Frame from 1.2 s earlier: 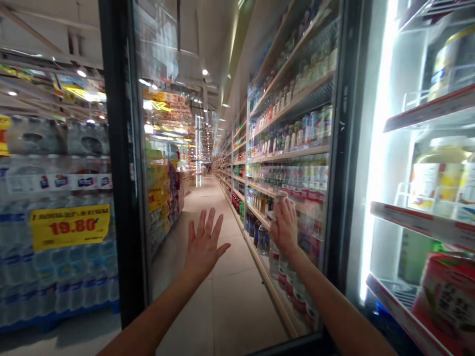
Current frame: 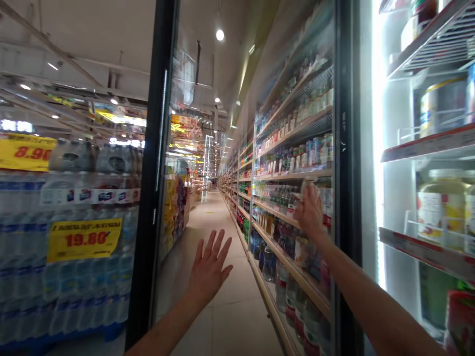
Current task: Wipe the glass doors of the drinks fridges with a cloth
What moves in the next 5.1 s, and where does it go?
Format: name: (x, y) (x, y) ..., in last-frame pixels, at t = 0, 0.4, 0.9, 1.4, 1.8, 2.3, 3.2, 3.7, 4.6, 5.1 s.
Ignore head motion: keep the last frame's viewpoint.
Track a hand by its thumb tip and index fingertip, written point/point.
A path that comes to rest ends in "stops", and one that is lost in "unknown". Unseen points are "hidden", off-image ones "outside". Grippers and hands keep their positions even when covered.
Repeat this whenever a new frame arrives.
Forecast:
small pale wiping cloth: (307, 190) (271, 173) (218, 166) (210, 159) (220, 138) (187, 206) (207, 268) (238, 238) (295, 244) (297, 239)
left hand: (233, 265)/(230, 240) (221, 224)/(217, 203) (211, 222)/(208, 201) (187, 222)/(185, 200) (150, 217)/(148, 193) (157, 231)/(158, 206) (189, 274)/(188, 246) (196, 276)/(194, 249) stops
right hand: (299, 204)/(300, 188) (270, 191)/(265, 175) (225, 183)/(217, 168) (211, 176)/(204, 160) (215, 150)/(217, 133) (193, 225)/(179, 212) (207, 284)/(193, 272) (234, 256)/(229, 238) (284, 253)/(293, 236) (285, 252)/(291, 234)

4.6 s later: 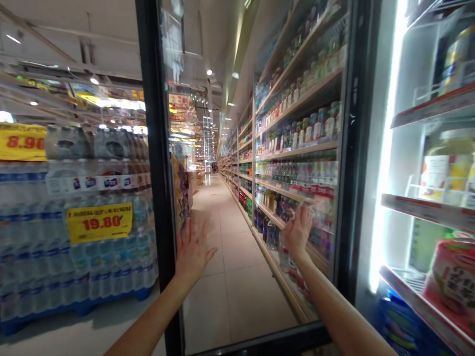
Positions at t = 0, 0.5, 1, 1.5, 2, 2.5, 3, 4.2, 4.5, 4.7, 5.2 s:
small pale wiping cloth: (301, 212) (303, 208) (314, 204) (330, 202) (325, 182) (320, 163) (316, 156) (227, 131) (249, 136) (246, 135) (214, 136)
left hand: (212, 242)/(207, 219) (212, 241)/(207, 219) (236, 233)/(235, 210) (236, 232)/(234, 210) (236, 215)/(233, 197) (237, 206)/(232, 185) (231, 199)/(222, 178) (235, 148)/(234, 133) (254, 162)/(257, 148) (250, 155)/(253, 142) (220, 162)/(230, 151)
right hand: (290, 221)/(299, 205) (290, 219)/(297, 203) (304, 212)/(313, 197) (321, 207)/(330, 194) (312, 189)/(324, 174) (305, 174)/(314, 157) (303, 161)/(312, 147) (279, 167)/(285, 148) (282, 179)/(286, 162) stops

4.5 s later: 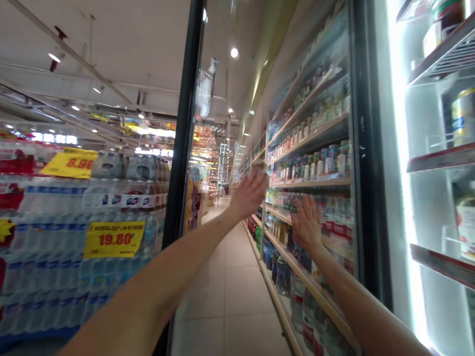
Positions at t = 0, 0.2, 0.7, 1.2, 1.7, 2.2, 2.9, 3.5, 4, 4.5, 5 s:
small pale wiping cloth: (260, 173) (258, 172) (228, 173) (217, 208) (218, 213) (226, 215) (270, 215) (279, 182) (316, 195) (342, 240) (320, 230)
left hand: (263, 197)/(268, 184) (260, 190)/(264, 178) (231, 196)/(241, 186) (217, 232)/(225, 219) (218, 237)/(227, 224) (220, 238)/(232, 229) (256, 233)/(270, 229) (281, 205)/(288, 195) (314, 215)/(321, 208) (336, 260)/(342, 257) (308, 248)/(318, 244)
right hand: (292, 216)/(296, 199) (293, 216)/(295, 199) (291, 218)/(295, 201) (290, 220)/(296, 203) (289, 222)/(294, 205) (288, 224)/(289, 208) (303, 232)/(300, 215) (324, 231)/(325, 213) (361, 240)/(366, 222) (374, 252)/(379, 233) (341, 245)/(344, 226)

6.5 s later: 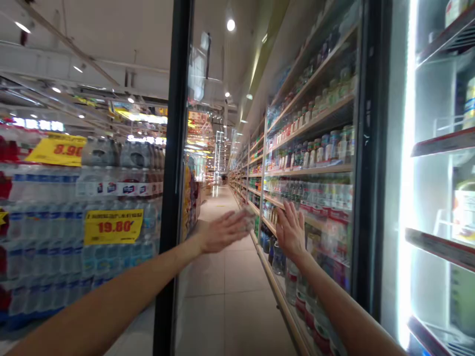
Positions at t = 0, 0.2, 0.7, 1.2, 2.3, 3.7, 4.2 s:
small pale wiping cloth: (247, 219) (210, 196) (214, 203) (244, 242) (277, 191) (341, 245) (311, 227)
left hand: (236, 235)/(248, 231) (210, 215)/(220, 204) (213, 228)/(223, 218) (229, 253)/(242, 251) (272, 219)/(283, 211) (327, 264)/(332, 263) (314, 243)/(315, 229)

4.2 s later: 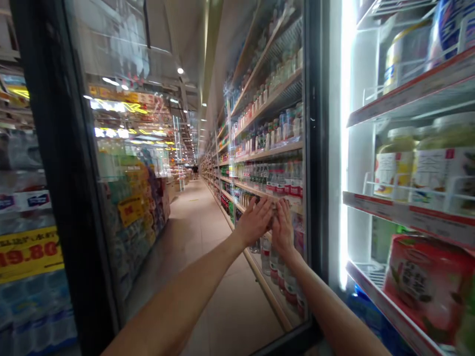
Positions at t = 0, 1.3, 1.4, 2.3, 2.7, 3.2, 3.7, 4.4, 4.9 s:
small pale wiping cloth: (270, 209) (229, 243) (261, 228) (239, 216) (245, 191) (237, 185) (218, 188) (169, 239) (123, 280)
left hand: (273, 224)/(274, 210) (195, 255)/(188, 232) (195, 255)/(188, 232) (195, 255)/(188, 233) (194, 255)/(188, 233) (193, 255)/(188, 233) (189, 256)/(189, 235) (124, 282)/(119, 256) (66, 295)/(42, 270)
right hand: (277, 221)/(280, 203) (234, 251)/(229, 232) (252, 244)/(253, 225) (243, 225)/(237, 207) (242, 208)/(238, 188) (237, 201)/(231, 181) (219, 206)/(211, 187) (170, 250)/(152, 238) (129, 289)/(112, 287)

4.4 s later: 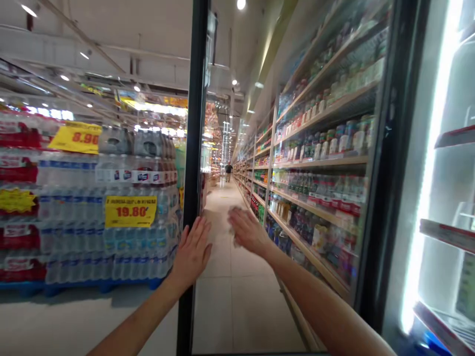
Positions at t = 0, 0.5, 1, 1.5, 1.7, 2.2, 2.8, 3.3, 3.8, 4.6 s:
small pale wiping cloth: (236, 221) (205, 241) (269, 159) (317, 161) (357, 176) (354, 180) (332, 185) (305, 188) (265, 200) (313, 202)
left hand: (208, 242)/(211, 223) (181, 239)/(178, 218) (204, 211)/(203, 189) (241, 188)/(231, 168) (242, 189)/(230, 169) (242, 192)/(231, 171) (244, 199)/(235, 177) (245, 210)/(238, 189) stops
right hand: (236, 229)/(226, 216) (208, 249)/(198, 244) (266, 174)/(264, 158) (306, 172)/(309, 154) (348, 175)/(367, 167) (346, 181)/(358, 171) (321, 194)/(329, 179) (300, 201)/(299, 185) (269, 210)/(261, 195) (304, 212)/(311, 196)

